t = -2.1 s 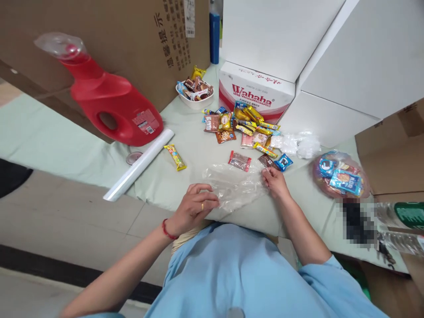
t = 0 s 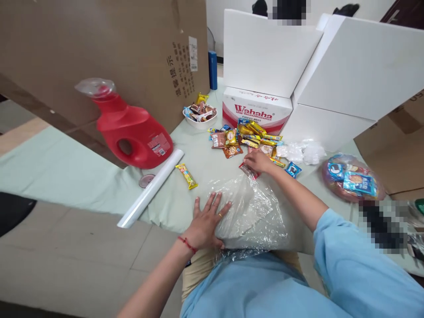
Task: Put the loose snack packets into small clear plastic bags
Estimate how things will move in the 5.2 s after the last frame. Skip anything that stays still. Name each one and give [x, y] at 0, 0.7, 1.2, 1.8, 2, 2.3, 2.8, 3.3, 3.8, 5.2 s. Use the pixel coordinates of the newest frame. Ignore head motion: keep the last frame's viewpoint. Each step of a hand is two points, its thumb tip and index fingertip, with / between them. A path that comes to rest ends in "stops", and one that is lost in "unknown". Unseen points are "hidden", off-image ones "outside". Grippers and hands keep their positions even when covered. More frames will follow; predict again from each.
clear plastic wrap sheet: [250, 215] [250, 215] [250, 215] [250, 215] [250, 215] [250, 215] [250, 215] [250, 215] [250, 215] [245, 202]
orange-brown snack packet: [233, 151] [243, 181] [243, 209] stops
yellow snack packet with dark stripe: [250, 141] [250, 141] [250, 141] [250, 141] [250, 141] [248, 140] [252, 185] [244, 209] [246, 206] [247, 206]
pinkish-brown snack packet with white label: [218, 140] [218, 140] [218, 140] [213, 153] stops
left hand: [221, 248]/[230, 204] [219, 245]/[230, 203] [217, 244]/[231, 203] [219, 242]/[231, 203] [221, 242]/[231, 203] [217, 242]/[231, 203] [221, 244]/[230, 202] [222, 240]/[230, 201] [215, 227]/[222, 202] [236, 224]/[247, 213]
right hand: [243, 158]/[243, 158] [244, 188]/[241, 173] [236, 175]/[237, 170] [220, 155]/[220, 145] [243, 144]/[244, 141] [248, 144]/[250, 138] [252, 188]/[248, 181] [250, 215]/[239, 201] [258, 225]/[246, 206] [243, 184]/[241, 174]

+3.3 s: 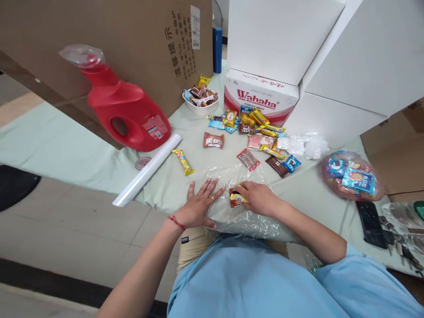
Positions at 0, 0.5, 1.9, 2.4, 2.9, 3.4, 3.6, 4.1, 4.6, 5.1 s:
clear plastic wrap sheet: [242, 203] [242, 203] [239, 191] [247, 195] [245, 193] [241, 196] [238, 196] [239, 196] [231, 189] [230, 190]
left hand: [214, 225]/[225, 189] [207, 212]/[217, 189] [228, 211]/[240, 202] [228, 206]/[228, 191] [219, 198]/[243, 187] [224, 187]/[221, 191] [210, 187]/[211, 182] [210, 204]/[217, 200] [206, 198]/[205, 195] [210, 208]/[216, 202]
right hand: [244, 203]/[234, 190] [250, 214]/[240, 195] [239, 173]/[238, 163] [237, 172]/[236, 172] [247, 163]/[242, 152] [251, 219]/[248, 213] [254, 214]/[249, 218] [254, 193]/[250, 194] [240, 189]/[239, 188] [238, 187]/[236, 191]

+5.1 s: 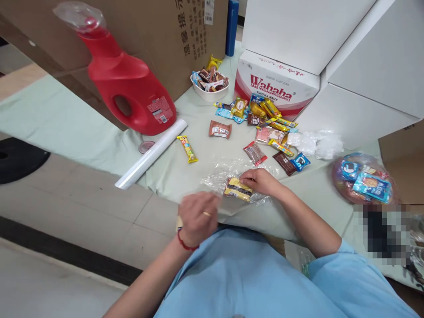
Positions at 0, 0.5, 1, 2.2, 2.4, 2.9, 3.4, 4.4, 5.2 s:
clear plastic wrap sheet: [233, 184] [243, 186] [239, 187] [245, 190] [245, 190] [232, 187] [246, 178] [367, 164] [377, 163]
orange-brown snack packet: hidden hidden hidden hidden hidden hidden hidden [367, 164] [378, 163]
yellow snack packet with dark stripe: [238, 189] [243, 189] [243, 190] [241, 186] [242, 187] [232, 185] [244, 177] hidden hidden
left hand: [212, 201]/[219, 195] [236, 193]/[241, 184] [238, 192]/[242, 186] [241, 205]/[249, 197] [240, 205]/[250, 196] [239, 205]/[249, 199] [211, 222]/[218, 221] [225, 190]/[229, 188] [223, 192]/[225, 189]
right hand: [243, 182]/[240, 185] [245, 166]/[244, 159] [245, 179]/[242, 180] [255, 204]/[246, 199] [265, 192]/[266, 186] [240, 181]/[239, 181] [221, 195]/[226, 187] [374, 171]/[371, 169] [313, 141]/[312, 144]

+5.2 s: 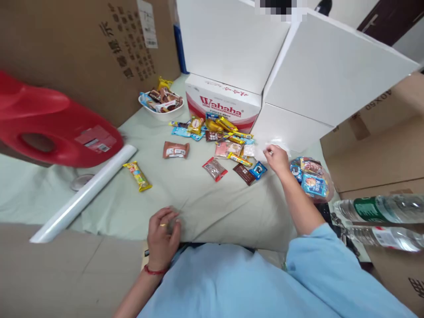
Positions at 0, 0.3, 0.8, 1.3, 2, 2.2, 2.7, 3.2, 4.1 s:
clear plastic wrap sheet: [262, 154] [240, 185] [227, 197] [223, 189] [211, 203] [216, 200] [227, 199] stops
left hand: [178, 218]/[180, 214] [211, 203]/[211, 208] [228, 202]/[225, 202] [213, 194]/[209, 197] [203, 204]/[197, 205] [209, 205]/[201, 197] [214, 205]/[210, 208] [213, 203]/[211, 207] [212, 189]/[211, 178]
right hand: [263, 152]/[263, 154] [245, 187]/[245, 190] [231, 204]/[229, 201] [241, 198]/[242, 195] [220, 204]/[224, 194] [220, 198]/[222, 200] [228, 193]/[232, 195] [228, 195]/[233, 196] [235, 209]/[240, 211]

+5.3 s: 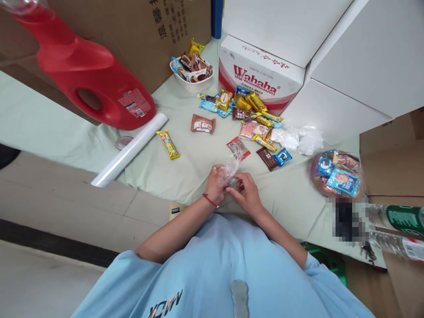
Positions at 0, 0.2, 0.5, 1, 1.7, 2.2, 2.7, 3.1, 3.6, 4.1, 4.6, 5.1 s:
clear plastic wrap sheet: [230, 171] [229, 175] [233, 184] [237, 180] [236, 178] [233, 175] [230, 179] [229, 176] [233, 182] [237, 179] [227, 175] [225, 186]
left hand: [227, 164]/[221, 169] [223, 163]/[218, 169] [219, 166]/[212, 170] [218, 168]/[212, 173] [224, 174]/[225, 181] [216, 168]/[224, 169] [213, 171]/[222, 171] [208, 172]/[218, 174] [208, 176]/[213, 184] [210, 175]/[207, 179] [207, 172]/[206, 175] [199, 168]/[198, 157]
right hand: [229, 188]/[232, 180] [232, 186]/[230, 187] [261, 178]/[260, 179] [255, 176]/[258, 177] [268, 171]/[269, 170] [252, 179]/[250, 180] [251, 179]/[251, 180] [251, 175]/[255, 176] [262, 173]/[265, 175] [269, 173]/[271, 173] [246, 184]/[242, 176] [251, 186]/[242, 188]

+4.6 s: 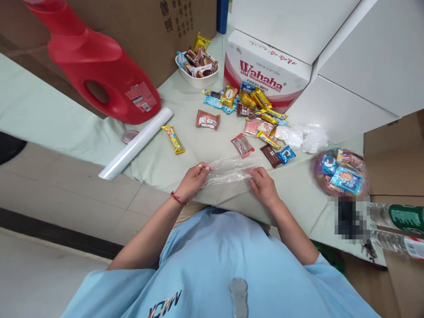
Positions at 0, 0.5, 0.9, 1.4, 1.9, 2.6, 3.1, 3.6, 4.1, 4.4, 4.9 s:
clear plastic wrap sheet: [231, 171] [229, 181] [237, 189] [239, 190] [235, 190] [235, 193] [223, 191] [223, 194] [225, 181] [232, 177] [224, 179]
left hand: [212, 167]/[211, 171] [204, 163]/[202, 153] [246, 175]/[245, 173] [237, 176]/[231, 180] [221, 171]/[220, 178] [210, 175]/[213, 178] [193, 174]/[197, 183] [195, 178]/[206, 178] [184, 172]/[185, 164] [218, 169]/[222, 157] [212, 170]/[215, 154]
right hand: [250, 181]/[246, 172] [255, 182]/[246, 184] [263, 189]/[254, 193] [253, 180]/[253, 179] [256, 178]/[257, 176] [258, 182]/[257, 179] [258, 178]/[258, 179] [236, 167]/[238, 169] [252, 146]/[255, 151] [257, 142]/[257, 144] [249, 216]/[242, 202]

